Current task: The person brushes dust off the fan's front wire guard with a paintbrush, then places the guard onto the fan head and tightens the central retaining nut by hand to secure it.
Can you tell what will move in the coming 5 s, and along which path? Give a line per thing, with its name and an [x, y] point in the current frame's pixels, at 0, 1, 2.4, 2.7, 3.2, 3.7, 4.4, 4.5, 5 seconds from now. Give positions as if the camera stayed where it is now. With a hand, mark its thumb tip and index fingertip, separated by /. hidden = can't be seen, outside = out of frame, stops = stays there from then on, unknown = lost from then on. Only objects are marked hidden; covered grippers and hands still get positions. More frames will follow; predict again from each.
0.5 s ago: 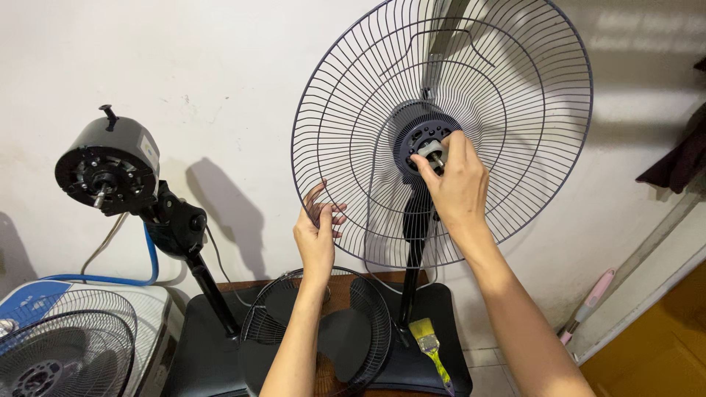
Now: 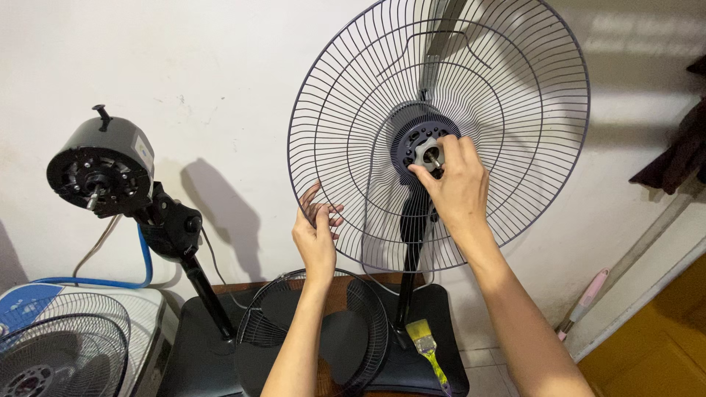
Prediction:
grey plastic retaining nut: [429, 154] [427, 155] [429, 157] [443, 163] [436, 159] [428, 155] [429, 156] [427, 159] [425, 163]
left hand: [322, 206]/[318, 184] [322, 203]/[319, 184] [323, 206]/[320, 185] [323, 205]/[321, 185] [321, 206]/[319, 186] [322, 205]/[319, 190] [382, 239]/[384, 222] [381, 241]/[383, 225] [380, 246]/[383, 228]
right hand: [411, 169]/[439, 146] [427, 171]/[419, 145] [427, 169]/[432, 138] [443, 178]/[451, 147] [433, 174]/[443, 142] [425, 170]/[435, 138] [424, 171]/[435, 141] [423, 174]/[433, 143] [420, 180]/[430, 148]

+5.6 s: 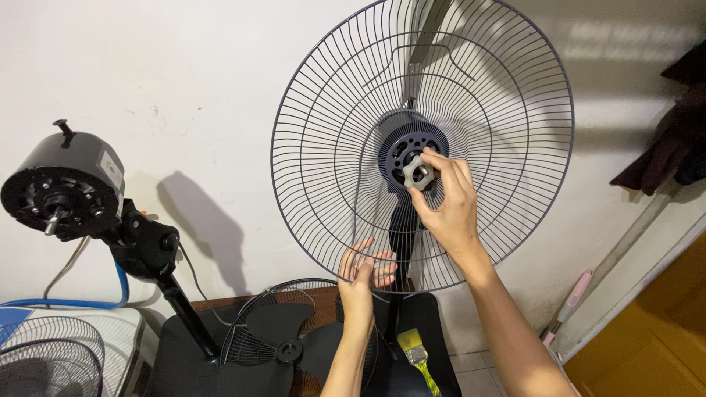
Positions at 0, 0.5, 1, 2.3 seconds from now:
grey plastic retaining nut: [418, 173] [507, 134] [523, 135] [433, 169]
right hand: [411, 189]/[425, 157] [484, 146]/[517, 131] [510, 146]/[536, 128] [427, 186]/[443, 150]

